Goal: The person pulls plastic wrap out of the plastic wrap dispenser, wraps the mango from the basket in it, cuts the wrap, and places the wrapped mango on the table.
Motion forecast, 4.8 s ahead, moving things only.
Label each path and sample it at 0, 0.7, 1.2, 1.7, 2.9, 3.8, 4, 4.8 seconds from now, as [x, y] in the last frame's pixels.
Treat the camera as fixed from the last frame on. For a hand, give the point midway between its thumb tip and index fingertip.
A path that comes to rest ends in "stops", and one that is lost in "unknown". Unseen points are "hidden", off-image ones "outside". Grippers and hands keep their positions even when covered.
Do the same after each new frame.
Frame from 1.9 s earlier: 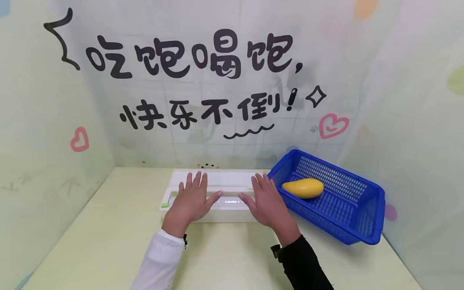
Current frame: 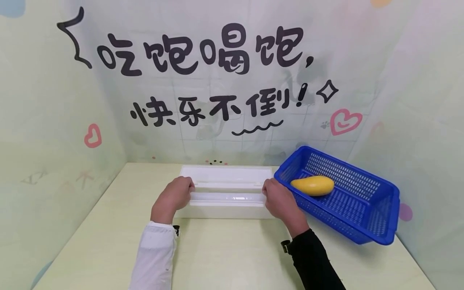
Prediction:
clear plastic wrap sheet: [228, 194] [229, 189] [228, 185] [228, 183] [230, 174] [230, 166] [230, 165] [231, 159]
left hand: [187, 190] [185, 180] [184, 173] [181, 166] [178, 152] [172, 133] [170, 130] [165, 117]
right hand: [258, 193] [261, 185] [261, 178] [264, 173] [273, 160] [278, 140] [280, 136] [291, 123]

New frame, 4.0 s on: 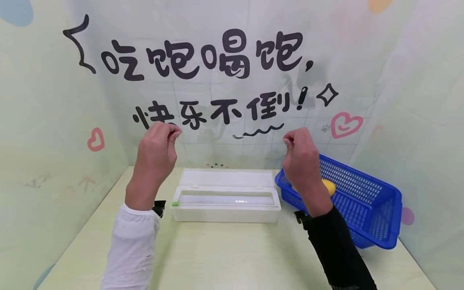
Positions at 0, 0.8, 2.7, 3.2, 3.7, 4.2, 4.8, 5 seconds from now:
yellow mango: [328, 187] [328, 187] [328, 187] [328, 187] [328, 187] [328, 187] [328, 187] [301, 188]
clear plastic wrap sheet: [231, 167] [231, 161] hidden hidden [228, 254] stops
left hand: [172, 133] [167, 120] unknown
right hand: [280, 138] [291, 126] unknown

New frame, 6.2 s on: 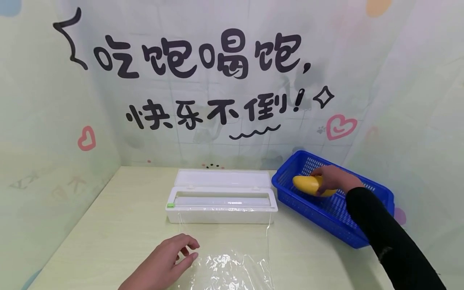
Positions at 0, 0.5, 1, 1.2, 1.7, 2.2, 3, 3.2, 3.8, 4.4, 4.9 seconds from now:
yellow mango: [313, 185] [316, 175] [311, 168] [304, 167] [290, 171] [273, 178] [245, 196] [240, 205] [229, 221] [222, 237] [221, 247]
right hand: [305, 185] [307, 175] [303, 169] [297, 169] [282, 172] [266, 180] [241, 199] [234, 206] [223, 223] [217, 238] [216, 247]

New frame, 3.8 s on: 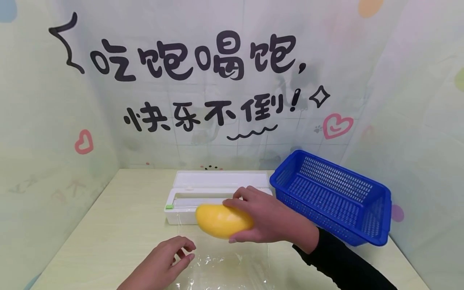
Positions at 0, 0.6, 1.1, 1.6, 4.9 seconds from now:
yellow mango: [225, 222] [219, 237] [218, 247] [219, 251] [224, 250]
left hand: [190, 253] [187, 259] [187, 261] [188, 262] [207, 250]
right hand: [220, 223] [215, 238] [214, 248] [214, 251] unknown

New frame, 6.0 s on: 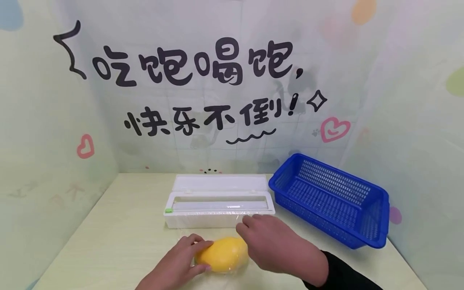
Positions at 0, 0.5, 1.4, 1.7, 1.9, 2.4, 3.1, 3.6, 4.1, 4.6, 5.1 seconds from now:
clear plastic wrap sheet: [225, 255] [224, 249] [221, 254] [221, 253] [218, 253] [218, 253] [214, 252] [214, 252] [213, 250] [220, 242] [224, 244]
left hand: [207, 255] [207, 257] [205, 256] [205, 256] [205, 255] [204, 254] outside unknown
right hand: [242, 241] [223, 220] [226, 236] [225, 236] [218, 240] [220, 259] stops

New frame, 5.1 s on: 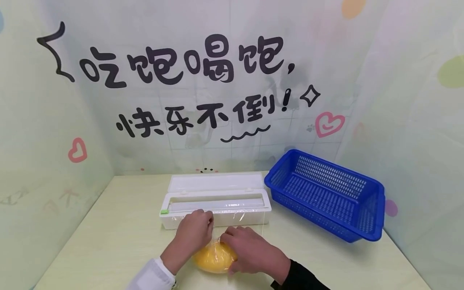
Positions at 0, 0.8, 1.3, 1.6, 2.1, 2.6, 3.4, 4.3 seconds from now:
yellow mango: [217, 258] [217, 257] [218, 257] [218, 256] [219, 255] [217, 247] [220, 238] [222, 232]
clear plastic wrap sheet: [219, 243] [218, 245] [218, 247] [219, 248] [219, 247] [217, 240] [220, 234] [222, 228]
left hand: [205, 224] [207, 231] [204, 233] [214, 253] [207, 253] [209, 247] [209, 238] [213, 234]
right hand: [218, 260] [218, 258] [214, 253] [216, 256] [216, 251] [215, 256] [217, 239] [217, 230]

